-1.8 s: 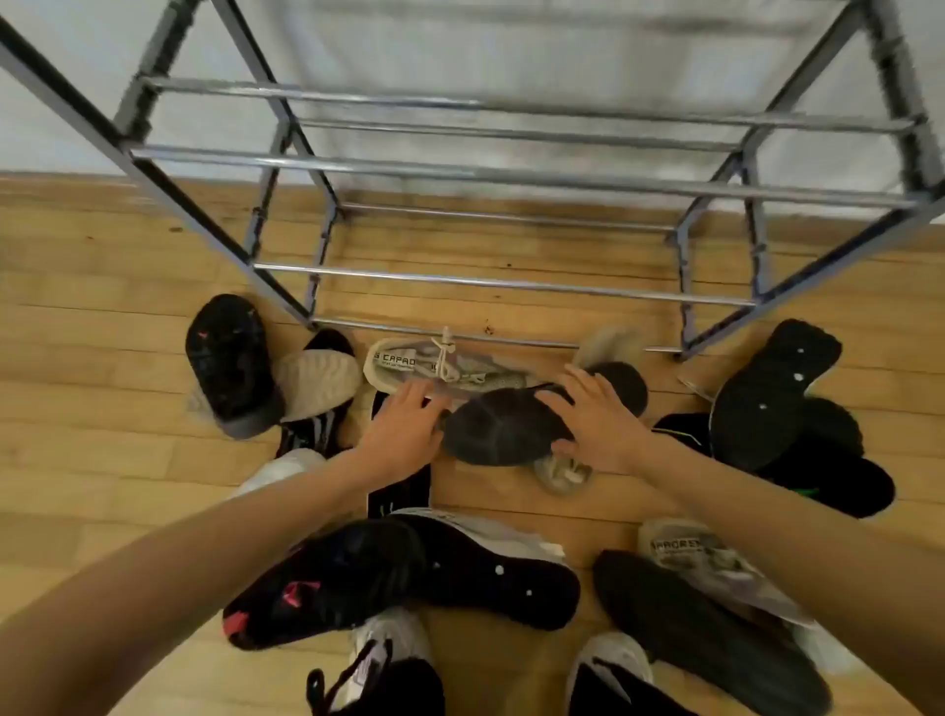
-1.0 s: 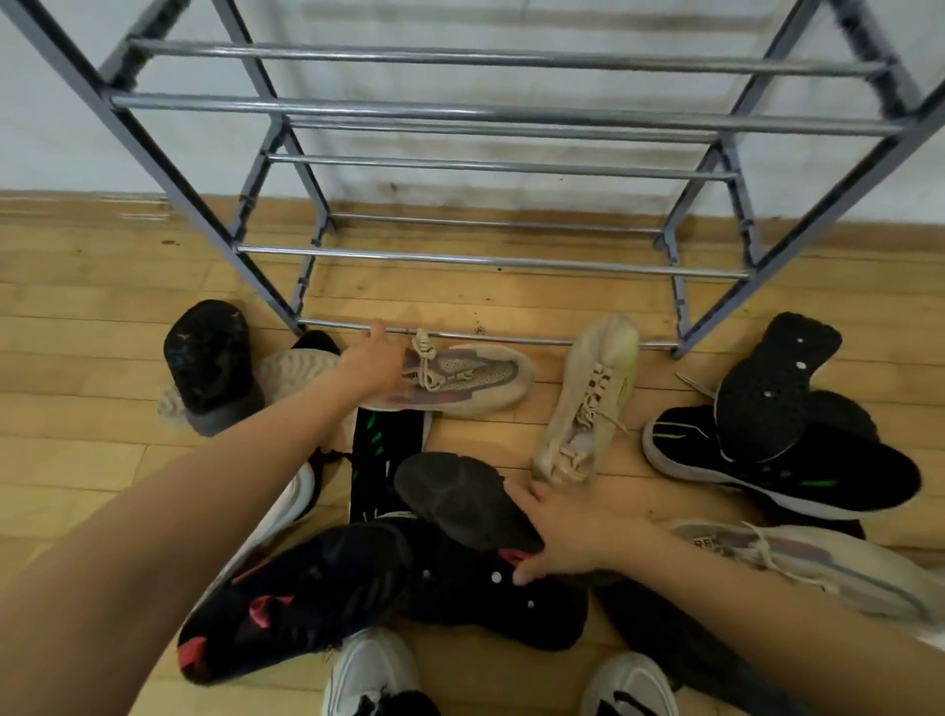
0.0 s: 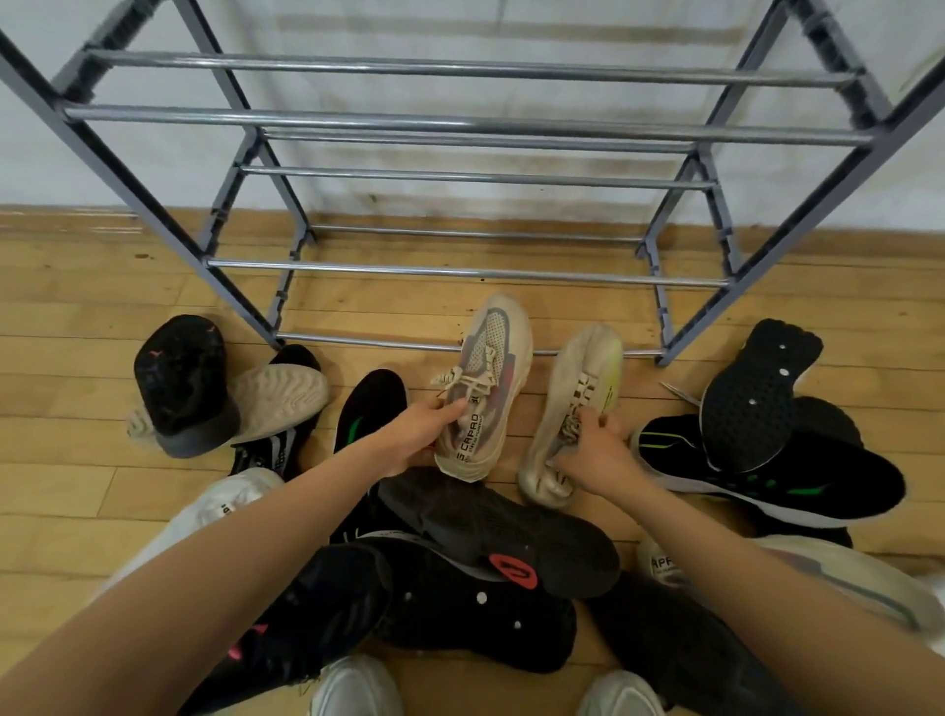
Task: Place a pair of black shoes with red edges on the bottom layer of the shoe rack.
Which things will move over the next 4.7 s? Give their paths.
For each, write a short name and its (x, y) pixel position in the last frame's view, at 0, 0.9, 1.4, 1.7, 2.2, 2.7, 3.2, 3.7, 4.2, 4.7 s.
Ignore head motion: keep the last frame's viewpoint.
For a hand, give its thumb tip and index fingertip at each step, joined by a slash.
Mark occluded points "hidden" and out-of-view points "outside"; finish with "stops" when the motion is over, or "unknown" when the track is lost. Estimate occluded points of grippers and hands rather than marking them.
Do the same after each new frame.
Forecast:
black shoe with red heel tab: (499, 531) (499, 531) (430, 506) (433, 512) (518, 464) (522, 460) (525, 463) (519, 464) (517, 452) (501, 414)
black shoe with red heel tab: (295, 620) (295, 620) (257, 652) (273, 635) (270, 651) (267, 616) (329, 511) (347, 493) (349, 455) (374, 422)
cream sneaker with purple-grey panels: (484, 387) (453, 393) (427, 395) stops
left hand: (469, 401)/(473, 411) (402, 449)/(406, 429) (369, 581)/(358, 515) (332, 638)/(332, 527) (351, 562)/(369, 528) (327, 513)/(347, 492) (336, 419)/(334, 393) (343, 600)/(295, 521) (328, 530)/(316, 504) (384, 513)/(325, 453)
right hand: (553, 450)/(578, 411) (466, 430)/(474, 405) (419, 538)/(425, 486) (441, 536)/(434, 486) (517, 410)/(508, 397) (533, 442)/(526, 396) (538, 445)/(544, 423) (553, 554)/(550, 466) (552, 493)/(557, 489) (514, 470)/(527, 445)

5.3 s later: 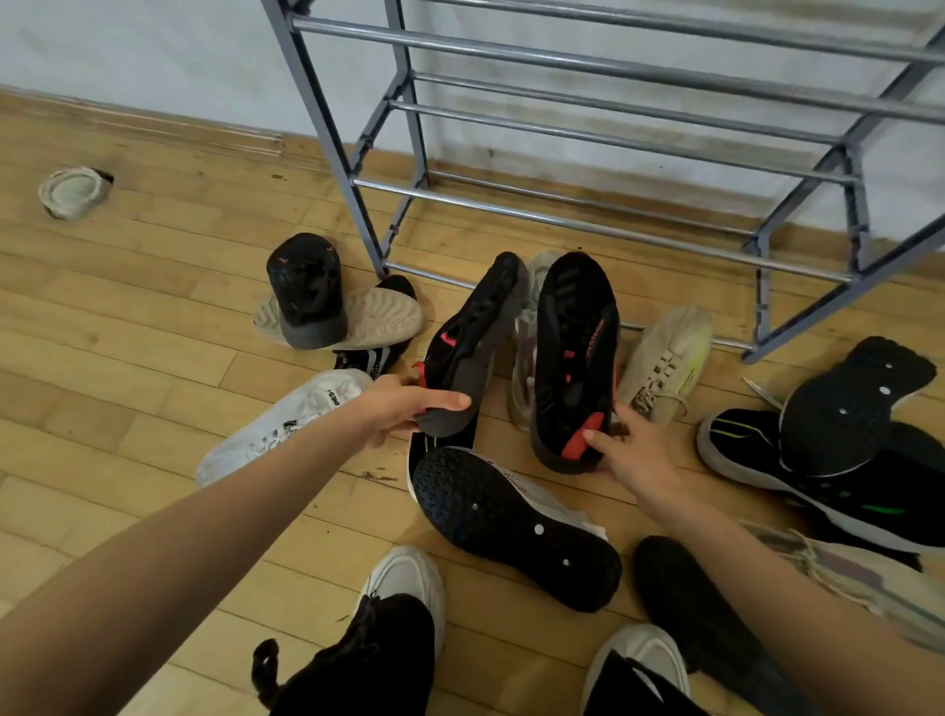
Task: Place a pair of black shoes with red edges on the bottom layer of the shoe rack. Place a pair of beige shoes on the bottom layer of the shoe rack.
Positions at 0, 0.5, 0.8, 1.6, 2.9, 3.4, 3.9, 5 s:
black shoe with red heel tab: (574, 359) (529, 240) (513, 212) (506, 229) stops
black shoe with red heel tab: (472, 343) (453, 224) (448, 206) (445, 213) stops
beige sneaker with yellow stripe: (663, 375) (663, 375) (663, 375) (663, 375) (663, 375) (663, 375) (657, 383) (683, 367)
black shoe with small orange marks: (307, 289) (307, 289) (307, 289) (307, 289) (357, 312) (540, 334) (556, 350) (618, 389)
left hand: (471, 403)/(442, 387) (458, 286)/(419, 270) (461, 263)/(424, 259) (462, 295)/(460, 275) (378, 366)/(354, 360) (518, 422)/(495, 394) (544, 406)/(524, 359) (586, 428)/(592, 399)
right hand: (582, 429)/(590, 391) (537, 289)/(546, 263) (515, 250)/(525, 250) (511, 270)/(511, 249) (401, 304)/(415, 303) (547, 373)/(557, 338) (628, 417)/(648, 399) (706, 405)/(710, 390)

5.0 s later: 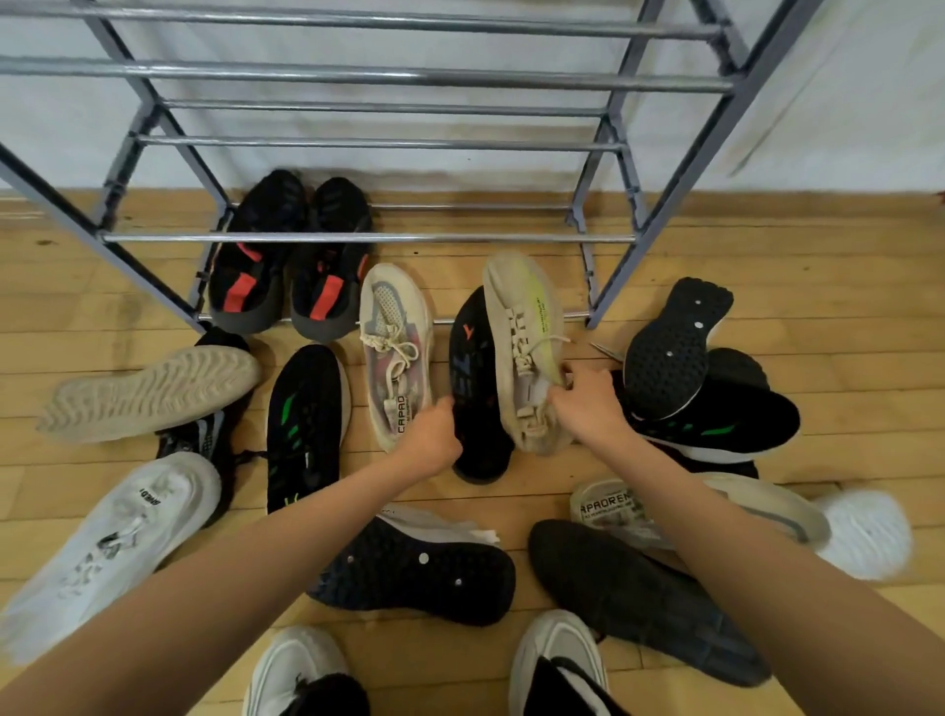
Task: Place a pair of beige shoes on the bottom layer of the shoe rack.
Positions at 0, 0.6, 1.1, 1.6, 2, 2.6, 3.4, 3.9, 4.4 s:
beige sneaker with yellow stripe: (524, 351) (532, 351) (532, 351) (532, 351) (532, 351) (533, 350) (539, 317) (527, 245) (521, 242)
beige sneaker with yellow stripe: (151, 394) (148, 396) (151, 394) (249, 345) (354, 385) (372, 392) (451, 294) (457, 235) (457, 237)
left hand: (453, 436)/(455, 403) (257, 397)/(233, 363) (228, 402)/(206, 354) (223, 283)/(234, 247) (306, 312)/(318, 302) (356, 436)/(344, 406) (433, 319)/(422, 297) (439, 252)/(445, 263) (447, 288)/(448, 262)
right hand: (553, 383)/(557, 366) (467, 398)/(474, 373) (390, 400)/(395, 384) (331, 372)/(343, 335) (371, 370)/(370, 354) (538, 395)/(566, 357) (571, 370)/(569, 352) (576, 274)/(573, 271) (528, 299)/(552, 275)

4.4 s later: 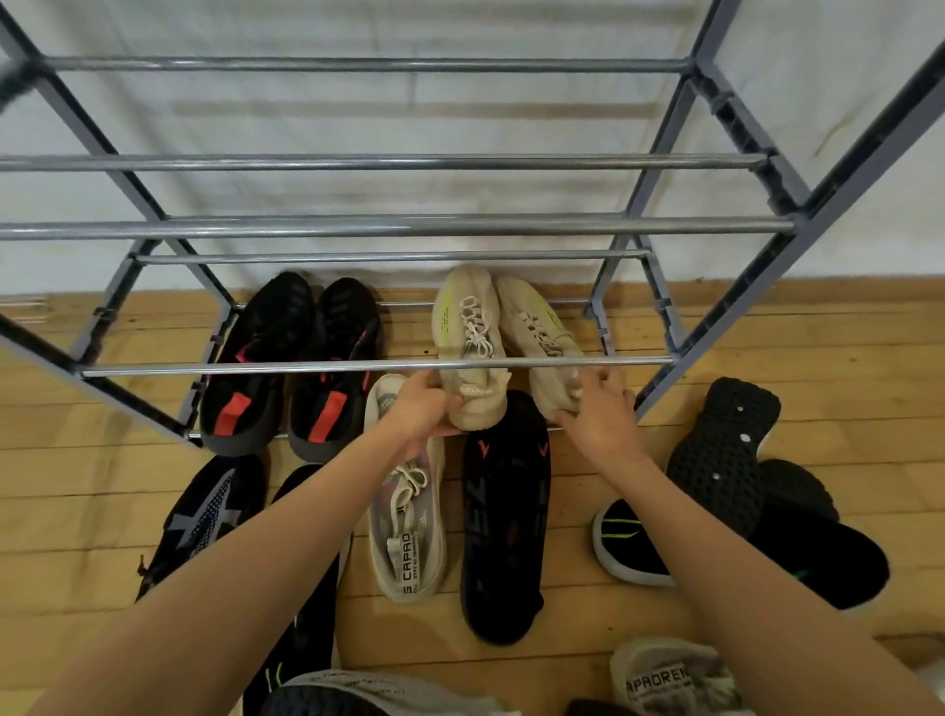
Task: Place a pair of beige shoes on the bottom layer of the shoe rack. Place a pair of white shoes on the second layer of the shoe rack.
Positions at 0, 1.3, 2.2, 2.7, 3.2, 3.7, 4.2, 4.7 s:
beige sneaker with yellow stripe: (540, 347) (556, 359) stops
black shoe with small orange marks: (505, 517) (533, 567) (536, 568) (527, 557) stops
white sneaker with green logo and black sole: (384, 695) (384, 695) (384, 695) outside (390, 516) (402, 512) (358, 531) (404, 504)
white knit shoe with black heel lettering: outside outside outside outside outside outside outside (129, 642)
left hand: (461, 403)/(462, 373) (470, 419)/(461, 370) (447, 622)/(460, 579) outside/(428, 700) (374, 580)/(385, 547) (330, 629)/(355, 597) outside/(117, 638) (151, 715)/(220, 632)
right hand: (551, 412)/(576, 382) (558, 547)/(569, 495) (560, 608)/(566, 564) (474, 653)/(474, 606) (423, 645)/(404, 588) (422, 605)/(433, 554) (392, 636)/(392, 586) (427, 608)/(429, 561)

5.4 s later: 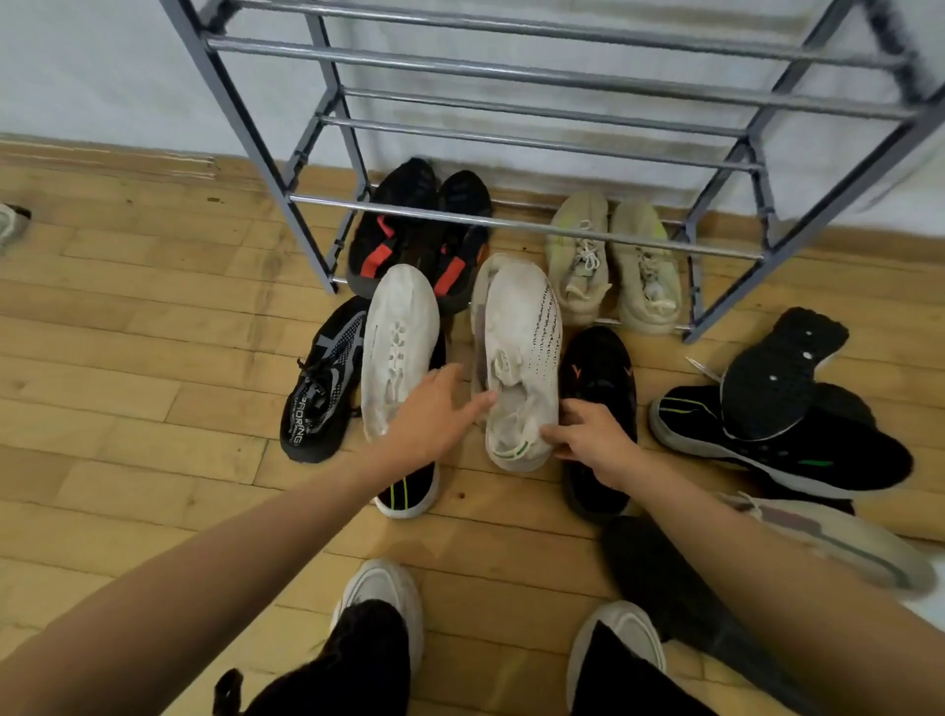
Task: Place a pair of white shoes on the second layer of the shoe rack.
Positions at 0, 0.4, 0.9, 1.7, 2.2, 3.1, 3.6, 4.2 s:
white sneaker with green logo and black sole: (521, 365) (651, 382) (704, 423) (702, 422) (642, 405) (603, 406) (571, 388) (529, 434)
white knit shoe with black heel lettering: (930, 590) (930, 590) (930, 590) outside (842, 437) (699, 443) (693, 397) (579, 380)
left hand: (489, 394)/(462, 366) (623, 432)/(622, 388) (669, 454)/(682, 427) (659, 449)/(682, 428) (603, 440)/(623, 413) (594, 458)/(573, 441) (542, 459)/(542, 429) (503, 439)/(509, 430)
right hand: (537, 430)/(536, 407) (655, 463)/(652, 435) (901, 489)/(905, 498) (933, 563)/outside (801, 436)/(832, 400) (703, 467)/(702, 466) (702, 452)/(699, 438) (596, 417)/(589, 407)

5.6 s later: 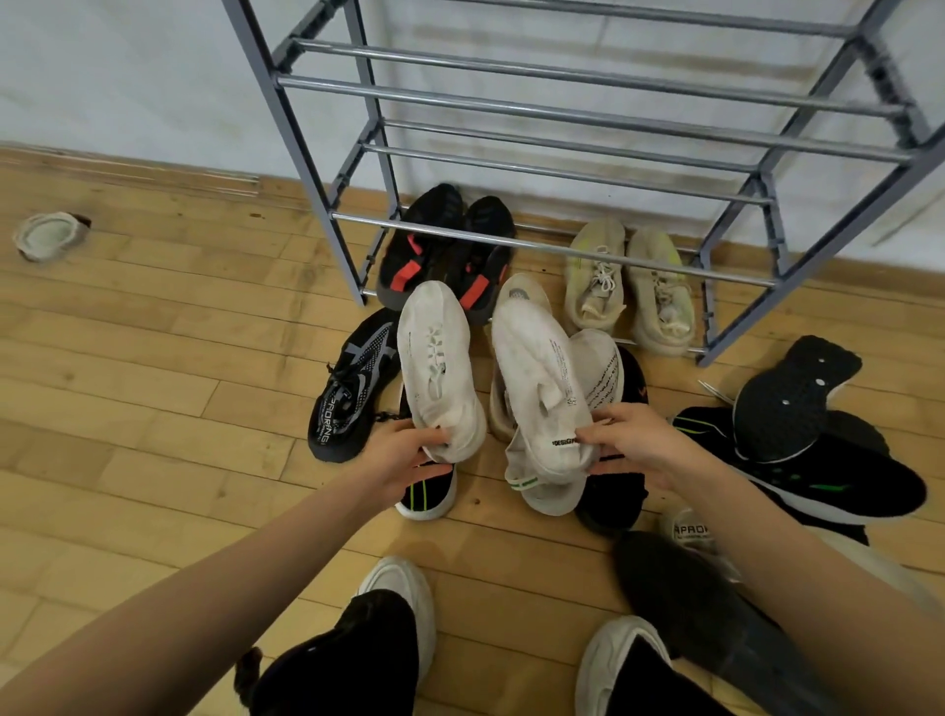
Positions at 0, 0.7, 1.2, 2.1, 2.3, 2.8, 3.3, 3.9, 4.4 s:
white sneaker with green logo and black sole: (579, 413) (579, 413) (579, 413) (579, 413) (579, 413) (565, 415) (608, 428) (611, 430) (631, 446)
white knit shoe with black heel lettering: (439, 371) (413, 260) (393, 156) (390, 166) stops
white knit shoe with black heel lettering: (540, 387) (519, 254) (474, 162) (466, 177) stops
white laced sneaker with black dotted sole: (790, 399) (790, 399) (790, 399) (790, 399) (790, 399) (790, 399) (790, 399) (789, 396) (675, 374)
left hand: (454, 437)/(440, 424) (405, 348)/(397, 316) (367, 189)/(370, 180) (453, 345)/(451, 325) (453, 417)/(437, 381) (443, 465)/(399, 400) (569, 437)/(564, 410) (574, 429)/(573, 409) (669, 391)/(676, 351)
right hand: (570, 434)/(570, 421) (551, 323)/(546, 303) (487, 199)/(485, 188) (522, 298)/(522, 285) (551, 393)/(565, 373) (571, 439)/(614, 390) (634, 447)/(642, 425) (754, 442)/(805, 449) (702, 354)/(696, 336)

